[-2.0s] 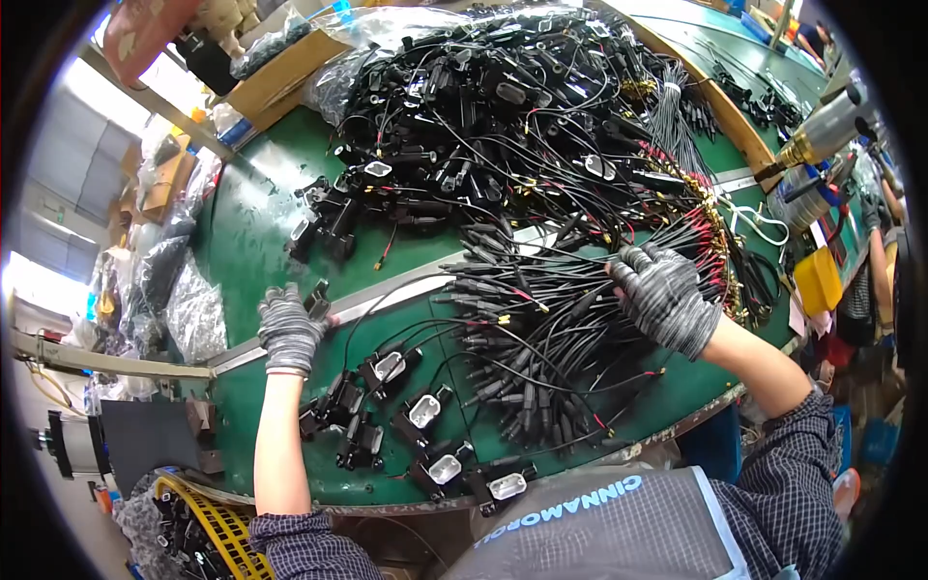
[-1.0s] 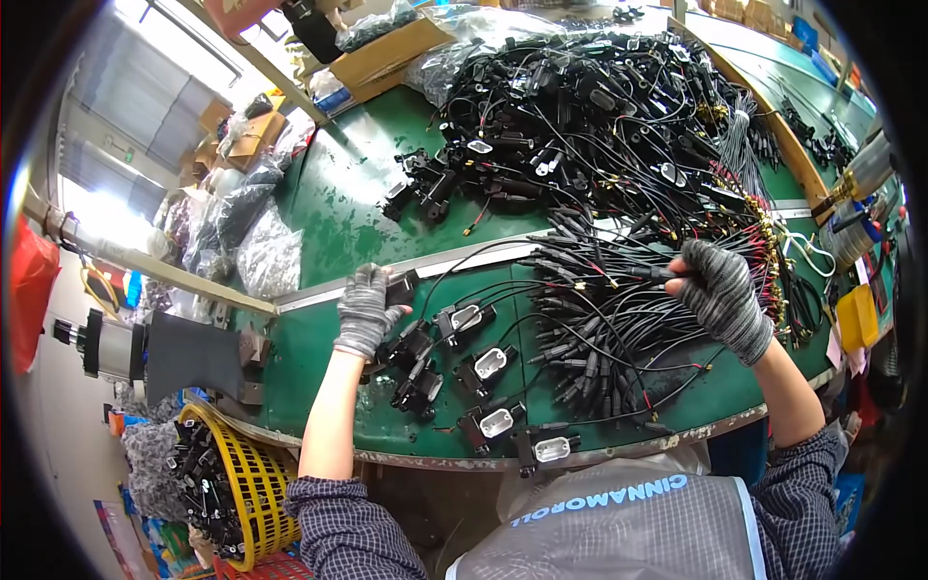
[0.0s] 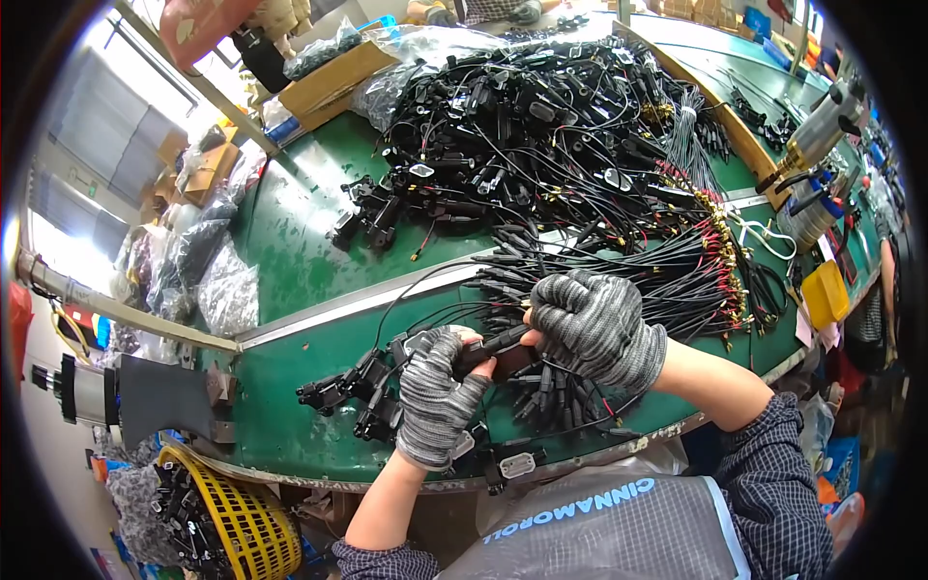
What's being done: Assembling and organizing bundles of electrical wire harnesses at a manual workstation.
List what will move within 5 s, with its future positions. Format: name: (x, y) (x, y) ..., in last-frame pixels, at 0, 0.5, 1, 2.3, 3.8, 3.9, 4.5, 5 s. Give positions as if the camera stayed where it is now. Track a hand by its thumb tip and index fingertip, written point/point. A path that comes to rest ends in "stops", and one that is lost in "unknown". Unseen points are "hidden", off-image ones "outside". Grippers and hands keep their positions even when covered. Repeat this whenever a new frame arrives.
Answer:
black lamp housing with clear lens: (506, 360) (509, 373) (546, 399) (534, 423) (503, 356) (535, 364) (531, 392) (560, 413)
black cable with sleeved connector: (500, 342) (497, 350) (525, 373) (522, 388) (555, 315) (543, 330) hidden hidden
left hand: (486, 364)/(476, 339) (492, 371)/(486, 354) (529, 383)/(520, 367) (522, 394)/(518, 384) (473, 355)/(465, 330) (508, 365)/(500, 340) (507, 372)/(501, 352) (532, 381)/(525, 366)
right hand: (527, 340)/(541, 320) (589, 346)/(586, 321) (544, 380)/(545, 352) (530, 390)/(535, 373) (611, 309)/(601, 264) (572, 332)/(568, 306) (527, 364)/(528, 322) (590, 354)/(597, 331)

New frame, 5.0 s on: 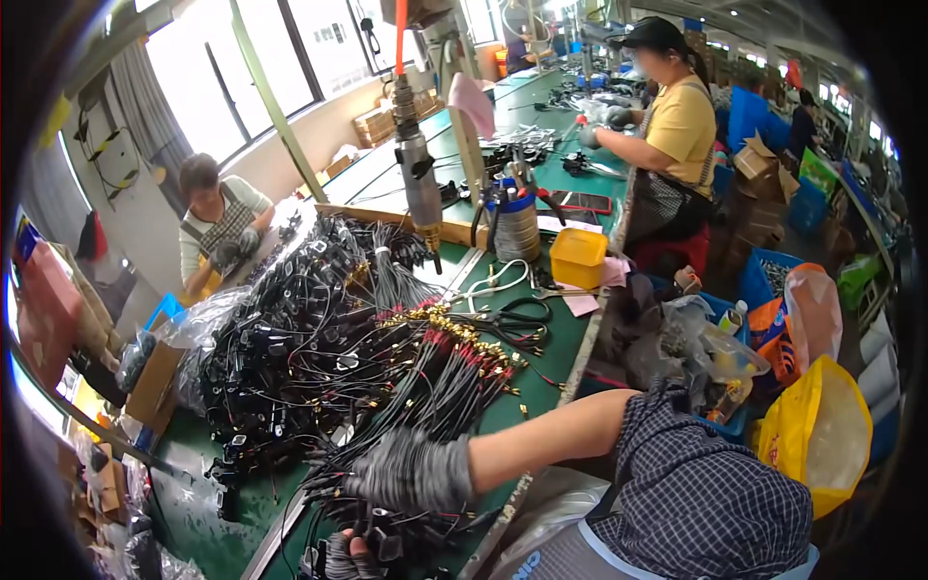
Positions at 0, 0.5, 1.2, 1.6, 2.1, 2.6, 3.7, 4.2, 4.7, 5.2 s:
black lamp housing with clear lens: (386, 544) outside (417, 547) (399, 540) (392, 561) (368, 569) stops
black lamp housing with clear lens: (219, 503) (219, 503) (219, 503) (219, 503) (219, 503) (220, 503) (278, 529) (324, 516) (349, 510) (360, 517)
black cable with sleeved connector: hidden (428, 545) (412, 528) (398, 523) hidden hidden (426, 556) hidden hidden hidden
black cable with sleeved connector: hidden hidden hidden hidden hidden hidden (393, 457) (329, 497) (355, 507) (356, 510)
left hand: (360, 536)/(358, 530) (430, 558)/(421, 550) (402, 534)/(395, 527) (388, 528)/(379, 524) (385, 549)/(376, 546) (232, 514)/(215, 509) (275, 537)/(259, 531) (314, 525)/(303, 515) (347, 517)/(334, 504) (342, 508)/(338, 502)
right hand: (374, 499)/(368, 482) (445, 552)/(422, 528) (411, 528)/(397, 513) (391, 523)/(380, 508) (336, 462)/(339, 453) (343, 446)/(344, 437) (389, 451)/(380, 438) (336, 485)/(326, 474) (357, 498)/(348, 486) (351, 501)/(340, 486)

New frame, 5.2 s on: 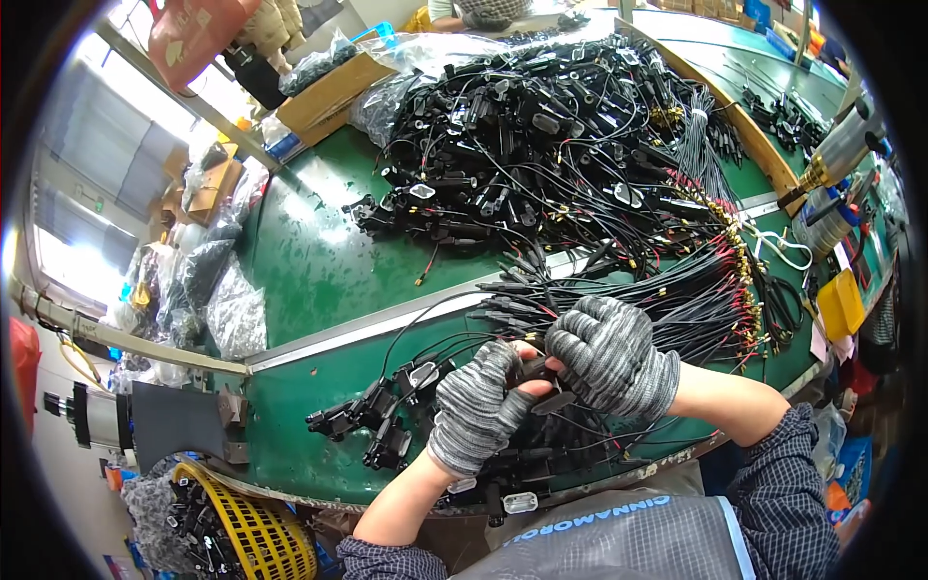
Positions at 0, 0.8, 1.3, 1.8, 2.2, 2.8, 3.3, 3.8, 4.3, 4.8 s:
black lamp housing with clear lens: (550, 396) (548, 437) (527, 439) (492, 443) stops
black lamp housing with clear lens: hidden hidden hidden (379, 214) (381, 213) (391, 315) (542, 392) (576, 404) (584, 418) (583, 431)
black lamp housing with clear lens: hidden hidden hidden hidden (366, 202) (358, 269) (374, 271) stops
black cable with sleeved connector: (532, 368) (541, 390) (530, 402) (534, 420) (534, 420) (534, 420) hidden hidden hidden hidden
black cable with sleeved connector: hidden hidden hidden (523, 264) (533, 221) (719, 290) (541, 369) (564, 384) (572, 384) (578, 397)
left hand: (535, 369)/(532, 355) (539, 401)/(534, 388) (512, 403)/(507, 392) (398, 339)/(397, 337) (388, 210)/(374, 214) (381, 305)/(373, 298) (516, 389)/(507, 368) (549, 397)/(543, 374) (568, 393)/(562, 376) (578, 400)/(572, 384)
right hand: (552, 368)/(555, 343) (548, 406)/(550, 378) (553, 411)/(562, 391) (537, 278)/(543, 269) (556, 228)/(555, 223) (760, 311)/(775, 254) (573, 369)/(583, 348) (589, 382)/(598, 359) (583, 392)/(589, 366) (589, 402)/(595, 376)

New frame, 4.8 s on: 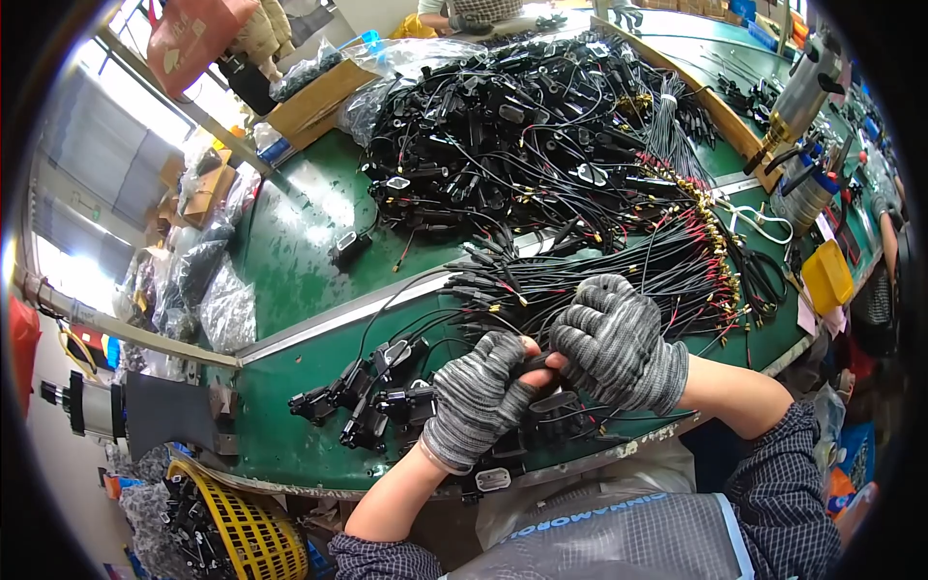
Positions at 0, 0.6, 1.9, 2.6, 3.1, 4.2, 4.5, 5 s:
black lamp housing with clear lens: (551, 400) (547, 401) (331, 358) stops
black lamp housing with clear lens: (348, 246) (348, 246) (369, 257) (335, 241) stops
black lamp housing with clear lens: hidden hidden hidden hidden (393, 243) (524, 356) (568, 387) (585, 393)
black cable with sleeved connector: hidden hidden (508, 129) (604, 297) (588, 316) (577, 335) (571, 371) (575, 367)
left hand: (539, 364)/(534, 349) (536, 364)/(526, 346) (371, 258)/(347, 241) (387, 208)/(376, 185) (381, 245)/(379, 229) (503, 363)/(492, 343) (554, 386)/(544, 362) (573, 381)/(562, 357)
right hand: (550, 365)/(556, 339) (550, 364)/(554, 342) (550, 144)/(543, 153) (638, 291)/(642, 286) (618, 321)/(617, 308) (607, 335)/(609, 321) (594, 368)/(599, 350) (586, 370)/(596, 353)

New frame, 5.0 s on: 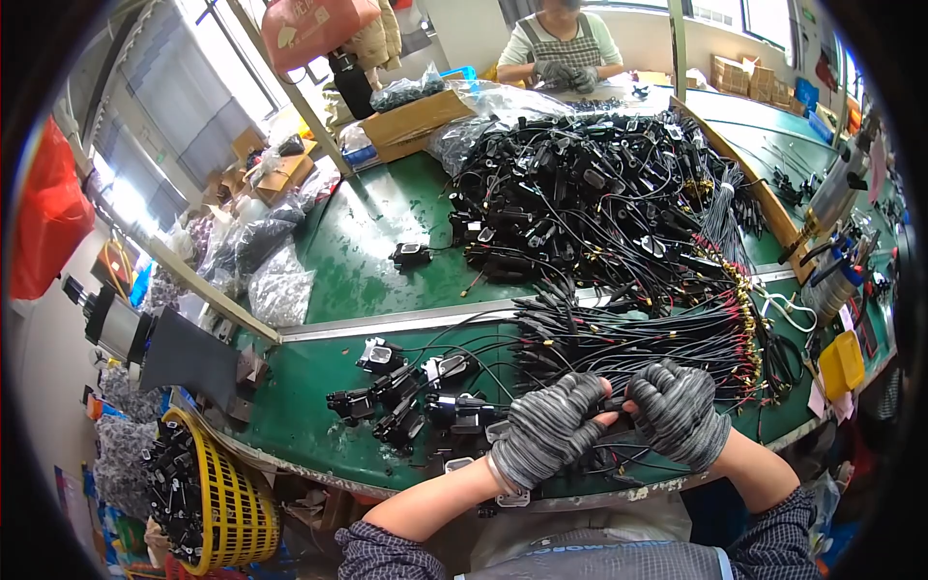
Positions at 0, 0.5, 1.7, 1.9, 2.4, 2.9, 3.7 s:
black lamp housing with clear lens: (616, 428) (615, 446) (433, 346) (399, 368) (409, 368) (420, 367) (420, 367)
black lamp housing with clear lens: hidden hidden hidden hidden (457, 223) (441, 246) (599, 415)
black cable with sleeved connector: hidden hidden hidden hidden (623, 169) (602, 366) (596, 399)
left hand: (609, 415)/(604, 393) (614, 416)/(608, 397) (422, 312)/(421, 323) (397, 341)/(387, 344) (470, 230)/(464, 214) (430, 243)/(426, 239) (587, 412)/(588, 387)
right hand: (622, 407)/(633, 394) (622, 413)/(634, 401) (620, 305)/(622, 300) (600, 308)/(603, 301) (721, 216)/(721, 218) (620, 373)/(622, 356) (624, 399)/(633, 384)

